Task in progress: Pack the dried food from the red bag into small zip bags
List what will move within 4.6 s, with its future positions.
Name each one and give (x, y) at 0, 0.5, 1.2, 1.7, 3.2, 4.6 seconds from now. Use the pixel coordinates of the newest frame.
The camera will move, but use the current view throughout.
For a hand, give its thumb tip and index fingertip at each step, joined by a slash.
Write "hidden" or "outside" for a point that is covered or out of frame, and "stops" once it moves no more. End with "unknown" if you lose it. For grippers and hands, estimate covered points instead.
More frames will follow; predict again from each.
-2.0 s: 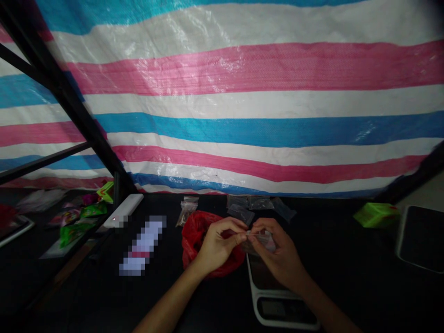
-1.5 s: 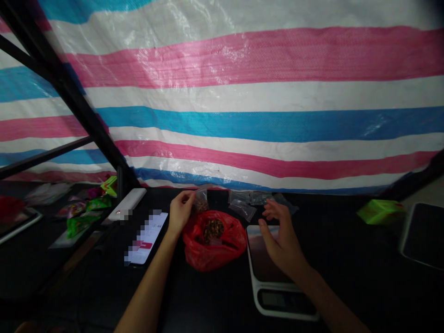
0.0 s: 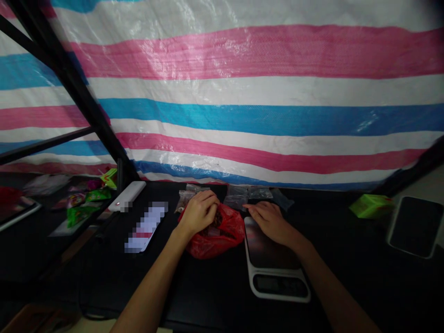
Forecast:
small clear zip bag: (236, 202) (233, 196) (200, 191) (203, 195) (199, 197) (188, 246)
red plastic bag of dried food: (216, 233) (216, 233) (205, 232) (218, 229) (218, 227) (219, 231)
left hand: (213, 203)/(219, 209) (222, 207)/(228, 201) (198, 194)/(200, 182) (208, 198)/(202, 195) (210, 200)/(210, 196) (203, 239)/(198, 238)
right hand: (250, 209)/(242, 208) (241, 206)/(234, 203) (211, 237)/(208, 233) (241, 215)/(237, 211) (226, 236)/(215, 237) (226, 238)/(217, 232)

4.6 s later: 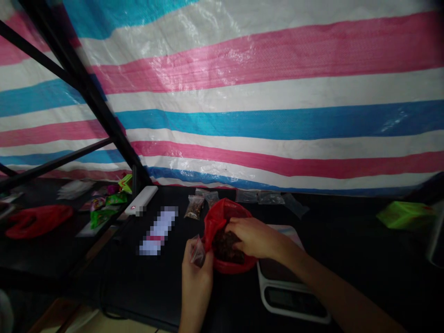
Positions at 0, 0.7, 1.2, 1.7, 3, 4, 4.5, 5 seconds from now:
small clear zip bag: (198, 252) (191, 251) (186, 248) (186, 252) (225, 224) (171, 264) (212, 267) (211, 274)
red plastic bag of dried food: (228, 238) (221, 234) (219, 234) (223, 235) (223, 235) (223, 235) (220, 237) (223, 242)
small clear plastic scoop cup: hidden hidden hidden hidden (229, 220) (228, 225) (226, 231) (237, 243)
left hand: (212, 245)/(207, 244) (209, 246)/(206, 236) (206, 247)/(205, 238) (202, 242)/(192, 240) (230, 225)/(231, 214) (193, 240)/(183, 241) (223, 254)/(210, 256) unknown
right hand: (236, 245)/(227, 239) (230, 244)/(216, 231) (228, 242)/(217, 228) (235, 234)/(228, 228) (236, 222)/(220, 216) (233, 225)/(223, 222) (234, 232)/(226, 231) (244, 247)/(236, 245)

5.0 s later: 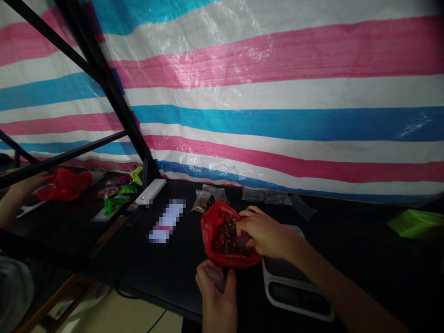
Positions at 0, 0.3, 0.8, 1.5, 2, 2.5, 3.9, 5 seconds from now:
small clear zip bag: (218, 266) (217, 271) (209, 259) (205, 241) (223, 234) (229, 235) (243, 281) (210, 253)
small clear plastic scoop cup: (243, 240) (232, 241) (230, 234) (232, 221) (236, 223) (236, 227) (246, 244) (231, 218)
right hand: (249, 244)/(242, 241) (237, 246)/(233, 242) (229, 243)/(227, 236) (237, 226)/(231, 216) (238, 228)/(232, 220) (242, 234)/(225, 226) (258, 247)/(249, 250) (237, 218)/(225, 215)

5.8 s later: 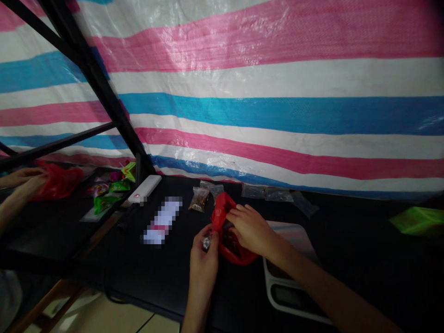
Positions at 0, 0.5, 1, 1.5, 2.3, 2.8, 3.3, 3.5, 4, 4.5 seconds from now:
small clear zip bag: (206, 242) (193, 240) (226, 227) (214, 231) (298, 231) (310, 255) (310, 255) (310, 255) (318, 250) (321, 249)
red plastic bag of dried food: (233, 231) (235, 232) (235, 232) (235, 232) (235, 232) (235, 232) (235, 232) (235, 232) (237, 231) (243, 225)
small clear plastic scoop cup: (232, 219) (233, 218) (235, 218) (230, 227) (240, 227) stops
left hand: (219, 229)/(214, 225) (207, 228)/(193, 221) (242, 226)/(226, 205) (225, 223)/(210, 211) (248, 278)/(260, 257) (258, 249)/(266, 236) (260, 279)/(267, 249) (269, 276)/(276, 247) (221, 214)/(211, 199) (222, 217)/(217, 194)
right hand: (233, 229)/(225, 223) (243, 221)/(234, 215) (245, 217)/(227, 216) (235, 227)/(224, 209) (298, 209)/(294, 199) (298, 209)/(291, 209) (302, 205)/(294, 202) (306, 204)/(298, 201) (297, 219)/(299, 217) (292, 222)/(288, 223)

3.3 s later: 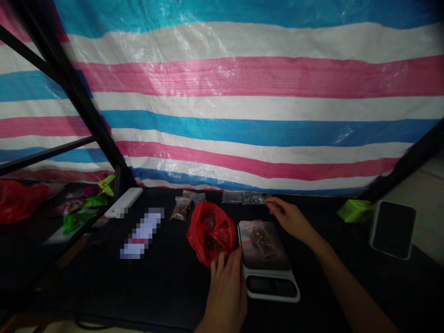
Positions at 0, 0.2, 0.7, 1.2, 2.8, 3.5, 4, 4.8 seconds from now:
small clear zip bag: (261, 240) (261, 240) (266, 234) (267, 232) (202, 206) (200, 202) (202, 201) (202, 197)
red plastic bag of dried food: (212, 234) (212, 234) (214, 232) (219, 226) stops
small clear plastic scoop cup: (209, 223) (209, 223) (209, 223) (209, 223) hidden (223, 215) (219, 194) (228, 208)
left hand: (236, 276)/(243, 248) (243, 271)/(249, 244) (200, 219)/(191, 206) (202, 222)/(197, 201) (206, 213)/(211, 213) (210, 207)/(210, 203) (211, 201)/(210, 201) (212, 199)/(208, 191)
right hand: (269, 205)/(263, 203) (271, 204)/(267, 202) (264, 217)/(267, 215) (260, 220)/(259, 222) unknown

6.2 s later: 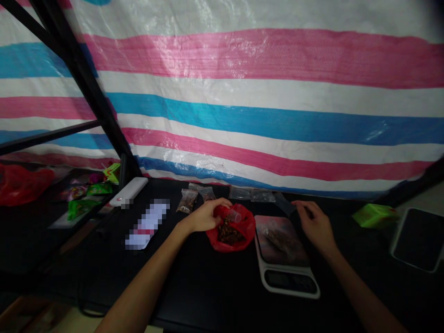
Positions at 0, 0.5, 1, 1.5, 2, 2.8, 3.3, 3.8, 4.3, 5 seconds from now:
small clear zip bag: (281, 241) (281, 241) (278, 238) (277, 236) (242, 230) (280, 232) (281, 242) stops
left hand: (217, 219)/(235, 209) (222, 199)/(227, 194) (214, 192)/(220, 193) (215, 195)/(222, 195) (217, 196)/(223, 196) (219, 197)/(225, 198) (219, 198)/(224, 201) (254, 237)/(257, 239) (255, 237)/(254, 236) (218, 210)/(225, 215)
right hand: (297, 203)/(292, 202) (287, 212)/(281, 209) (276, 242)/(277, 219) (274, 240)/(276, 226) (243, 234)/(240, 228) (270, 234)/(267, 221) (301, 197)/(296, 191) (305, 202)/(299, 199) (301, 203)/(295, 200) (291, 207)/(284, 205)

